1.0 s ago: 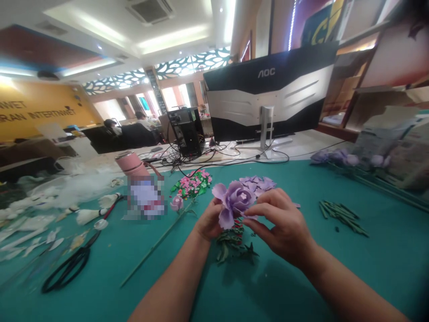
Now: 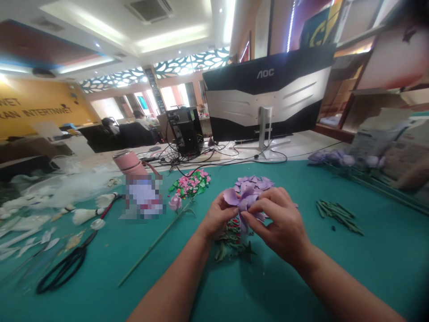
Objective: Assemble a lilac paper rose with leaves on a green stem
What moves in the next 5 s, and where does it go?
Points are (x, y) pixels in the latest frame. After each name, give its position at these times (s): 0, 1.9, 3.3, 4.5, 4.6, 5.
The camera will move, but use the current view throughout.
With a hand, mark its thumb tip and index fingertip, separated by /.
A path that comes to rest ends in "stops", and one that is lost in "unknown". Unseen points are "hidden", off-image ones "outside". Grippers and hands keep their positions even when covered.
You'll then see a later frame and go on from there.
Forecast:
lilac rose head: (243, 199) (168, 239) (169, 218) (218, 206) (220, 205) (222, 206)
left hand: (241, 211)/(237, 197) (139, 250)/(169, 217) (152, 223)/(172, 203) (212, 208)/(218, 190) (214, 211)/(220, 191) (215, 211)/(221, 192)
right hand: (246, 210)/(252, 216) (166, 192)/(171, 194) (192, 196)/(199, 200) (239, 211)/(242, 213) (240, 209)/(243, 211) (241, 206)/(246, 210)

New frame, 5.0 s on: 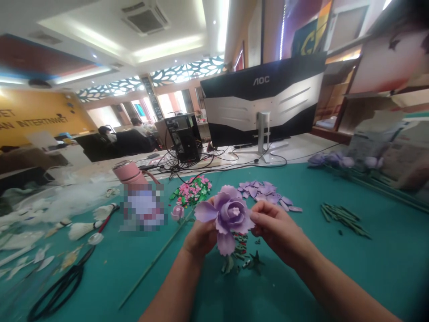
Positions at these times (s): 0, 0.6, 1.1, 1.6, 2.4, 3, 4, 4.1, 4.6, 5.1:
lilac rose head: (229, 216) (237, 217) (250, 225) (253, 240) (236, 215) (227, 209) (229, 208) (227, 207) (220, 205) (244, 235)
left hand: (222, 222)/(226, 201) (228, 222)/(226, 209) (242, 226)/(244, 216) (246, 231)/(246, 219) (230, 216)/(232, 208) (218, 206)/(223, 199) unknown
right hand: (248, 215)/(253, 219) (253, 210)/(256, 212) (258, 207)/(259, 208) (260, 222)/(259, 221) (261, 200)/(258, 209) (249, 213)/(252, 229) (231, 232)/(228, 248) (231, 235)/(227, 250) (247, 211)/(246, 215) (223, 207)/(224, 210)

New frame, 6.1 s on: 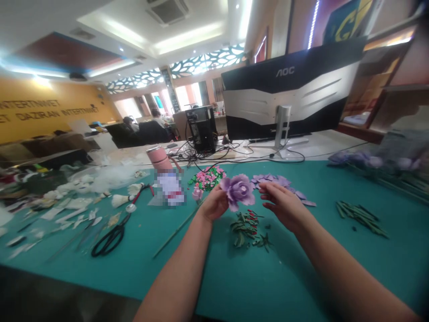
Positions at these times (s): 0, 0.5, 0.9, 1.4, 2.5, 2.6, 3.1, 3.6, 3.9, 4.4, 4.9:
lilac rose head: (238, 191) (255, 202) (262, 205) (270, 193) (271, 195) (270, 194) (268, 195) (268, 195) (266, 196) stops
green stem with pink bud: (183, 224) (183, 224) (183, 224) (183, 224) (183, 224) (183, 224) (185, 229) (184, 218) (203, 191) (208, 177) (208, 177)
left hand: (234, 192)/(233, 187) (243, 199)/(249, 196) (255, 196)/(257, 190) (217, 197)/(218, 197) (219, 207)/(214, 201) (220, 208)/(215, 202) (223, 209)/(217, 203) (226, 195)/(224, 196) (242, 191)/(240, 193) (251, 188)/(248, 191) (249, 189)/(245, 191)
right hand: (267, 185)/(262, 186) (271, 187)/(253, 192) (270, 188)/(256, 195) (280, 183)/(268, 186) (283, 184)/(270, 183) (283, 184)/(269, 184) (279, 185)/(267, 185) (276, 183)/(269, 188) (275, 183)/(267, 188) stops

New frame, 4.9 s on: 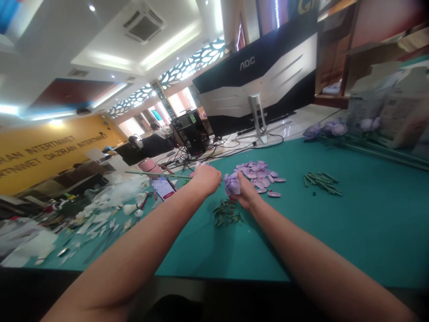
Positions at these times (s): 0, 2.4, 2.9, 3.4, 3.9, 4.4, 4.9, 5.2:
lilac rose head: (232, 184) hidden hidden (232, 165) (183, 107) (178, 119) (178, 124) (188, 121)
green stem with pink bud: (180, 177) (206, 171) (197, 176) hidden hidden hidden hidden hidden
left hand: (212, 180)/(212, 182) (221, 179)/(219, 183) (218, 181)/(219, 185) (213, 174)/(214, 177) (195, 140)/(201, 140) (194, 148)/(200, 144) (187, 153)/(194, 152) (196, 171)/(202, 177)

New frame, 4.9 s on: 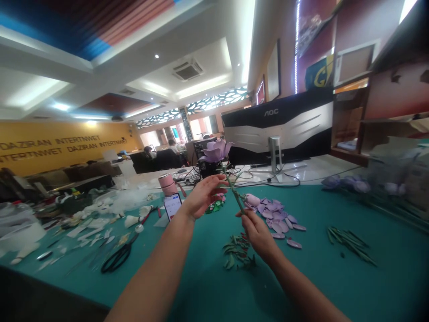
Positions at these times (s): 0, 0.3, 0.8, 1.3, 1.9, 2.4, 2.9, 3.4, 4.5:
lilac rose head: (216, 152) (222, 151) (220, 151) (222, 150) (226, 151) (224, 152) (222, 153) (219, 154) (216, 157)
left hand: (220, 180)/(224, 179) (224, 199)/(227, 206) (229, 191)/(227, 186) (221, 191)/(220, 190) (235, 193)/(237, 191) (242, 199)/(244, 196) (239, 195)/(239, 193) (234, 195)/(235, 193) (233, 194)/(231, 192)

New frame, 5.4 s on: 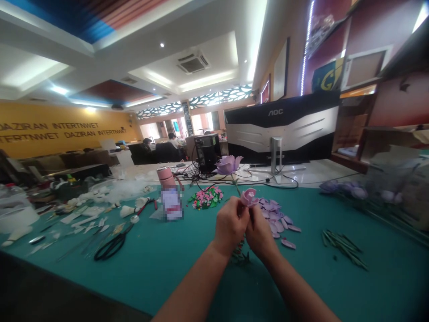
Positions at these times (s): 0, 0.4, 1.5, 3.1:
green stem with pink bud: (241, 199) (239, 201) (248, 204) (253, 204)
left hand: (244, 208)/(244, 210) (246, 209)/(244, 211) (234, 206)/(238, 202) (167, 196)/(167, 197)
right hand: (245, 212)/(242, 209) (244, 211)/(243, 211) (247, 210)/(248, 218) (250, 209)/(250, 211)

